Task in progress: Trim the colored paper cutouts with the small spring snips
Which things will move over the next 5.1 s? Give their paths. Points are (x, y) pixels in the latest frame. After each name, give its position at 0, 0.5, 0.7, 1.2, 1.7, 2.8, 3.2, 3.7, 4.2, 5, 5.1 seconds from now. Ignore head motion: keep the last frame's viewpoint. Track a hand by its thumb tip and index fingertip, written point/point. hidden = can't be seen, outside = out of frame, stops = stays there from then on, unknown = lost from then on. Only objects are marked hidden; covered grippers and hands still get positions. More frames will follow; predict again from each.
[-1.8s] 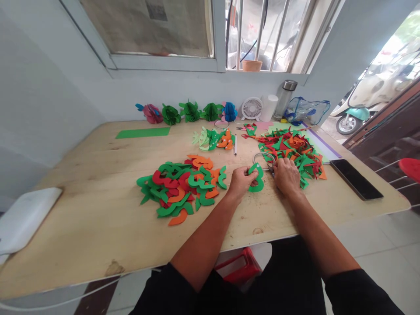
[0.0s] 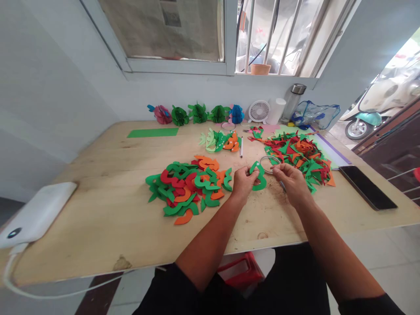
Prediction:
left hand: (261, 172)/(259, 173) (260, 167)/(256, 171) (262, 167)/(260, 171) (264, 172)/(262, 173) (264, 172)/(262, 170) (270, 174)/(266, 171) (268, 174)/(265, 171) (265, 175)/(261, 170) (265, 175)/(261, 171) (266, 170)/(264, 170) (265, 171)/(263, 173)
right hand: (274, 169)/(274, 173) (261, 176)/(264, 180) (264, 175)/(265, 179) (267, 173)/(267, 177) (269, 172)/(269, 176) (270, 170)/(270, 175) (269, 171)/(269, 175) (268, 172)/(267, 174) (266, 174)/(267, 176) stops

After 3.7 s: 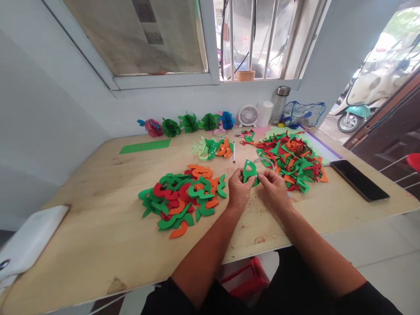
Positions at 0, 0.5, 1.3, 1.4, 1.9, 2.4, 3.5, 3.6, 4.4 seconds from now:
green paper cutout: (250, 172) (251, 172) (255, 174) (253, 174) (263, 186) (263, 185) (213, 144) (214, 149) (214, 149)
left hand: (256, 178)/(252, 173) (256, 178)/(252, 174) (255, 173)/(255, 173) (256, 174)/(254, 176) (270, 187)/(266, 190) (268, 188)/(263, 196) (220, 148)/(217, 151) (216, 150)/(211, 151) (220, 190)/(219, 198)
right hand: (258, 175)/(258, 177) (257, 177)/(259, 179) (258, 175)/(259, 180) (256, 176)/(258, 181) (262, 173)/(262, 176) (266, 171)/(265, 175) (271, 169)/(267, 172) (270, 169)/(267, 172) (263, 175)/(261, 176)

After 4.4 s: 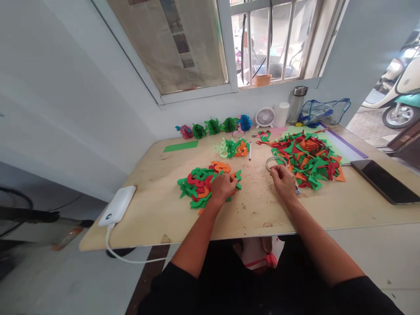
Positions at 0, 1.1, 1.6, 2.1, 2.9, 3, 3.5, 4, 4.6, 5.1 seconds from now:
green paper cutout: (238, 179) (264, 175) (262, 176) (257, 178) hidden hidden hidden (253, 178) stops
small spring snips: hidden (290, 181) (290, 181) (290, 181) (287, 175) (286, 175) (286, 174) (286, 164) (281, 160) (301, 157)
thin white tape roll: (274, 164) (274, 164) (274, 164) (274, 164) (274, 164) (274, 164) (270, 161) (261, 155) (260, 160) (259, 159)
left hand: (235, 181)/(233, 187) (263, 187)/(264, 187) (267, 179)/(260, 166) (264, 174)/(262, 173) (261, 174)/(263, 170) (269, 175)/(270, 172) (272, 171)/(275, 171) (261, 161)/(259, 164) (261, 169)/(263, 167) (261, 169)/(262, 169)
right hand: (272, 170)/(270, 171) (266, 178)/(271, 185) (264, 181)/(269, 186) (261, 178)/(267, 185) (282, 173)/(283, 175) (283, 176)/(284, 174) (285, 175)/(287, 170) (282, 153)/(281, 152) (272, 155)/(275, 157) (291, 152)/(294, 155)

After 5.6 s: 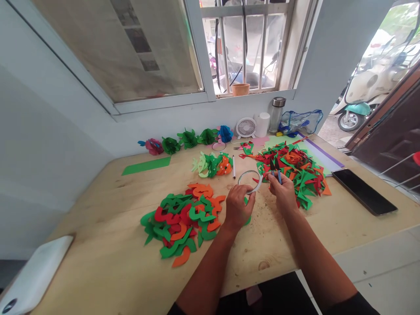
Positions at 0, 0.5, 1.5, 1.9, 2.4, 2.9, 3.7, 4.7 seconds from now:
small spring snips: (278, 175) (279, 176) (289, 173) (284, 174) (281, 174) (279, 176) (279, 173) (261, 182)
thin white tape roll: (249, 181) (254, 185) (248, 181) (250, 182) (251, 183) (253, 184) (246, 188) (240, 186)
left hand: (253, 194)/(253, 192) (258, 198)/(257, 198) (251, 193)/(251, 193) (251, 193)/(250, 192) (252, 194)/(251, 193) (254, 195)/(253, 194) (249, 190)/(252, 185) (244, 188)/(245, 185)
right hand: (269, 175)/(267, 177) (269, 174)/(269, 180) (276, 174)/(280, 175) (271, 176)/(275, 178) (270, 176)/(268, 178) (266, 179)/(268, 182) (267, 178)/(268, 182) (262, 178)/(257, 188)

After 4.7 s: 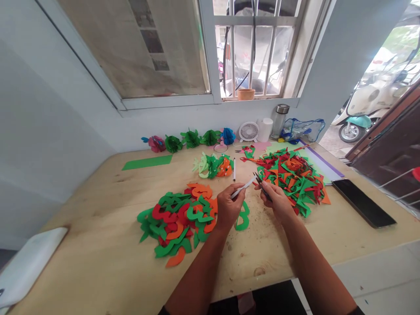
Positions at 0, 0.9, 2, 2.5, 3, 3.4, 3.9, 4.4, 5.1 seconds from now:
right hand: (263, 182)/(257, 191) (260, 184)/(255, 191) (259, 185)/(256, 192) (257, 186)/(255, 193) stops

